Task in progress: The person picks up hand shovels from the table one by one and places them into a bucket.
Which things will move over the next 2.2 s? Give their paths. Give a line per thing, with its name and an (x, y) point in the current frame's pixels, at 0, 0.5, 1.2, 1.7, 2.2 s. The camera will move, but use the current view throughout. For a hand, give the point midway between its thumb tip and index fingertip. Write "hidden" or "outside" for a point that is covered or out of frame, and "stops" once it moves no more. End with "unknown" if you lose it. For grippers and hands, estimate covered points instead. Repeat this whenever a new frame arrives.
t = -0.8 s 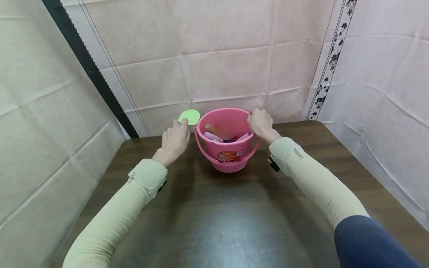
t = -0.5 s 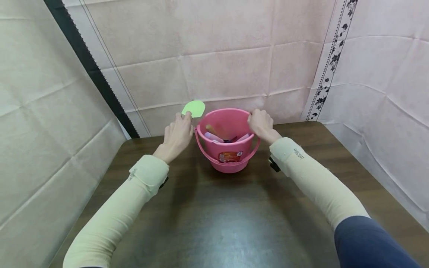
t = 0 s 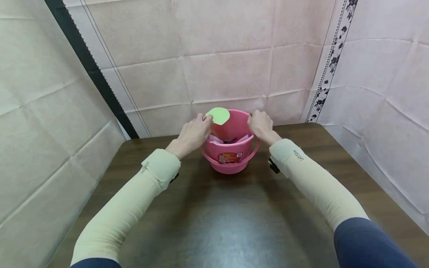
light green plastic hand shovel: (216, 117) (226, 123) (230, 130) (232, 136) (232, 137)
left hand: (208, 126) (215, 128) (223, 131) (226, 134) (227, 136)

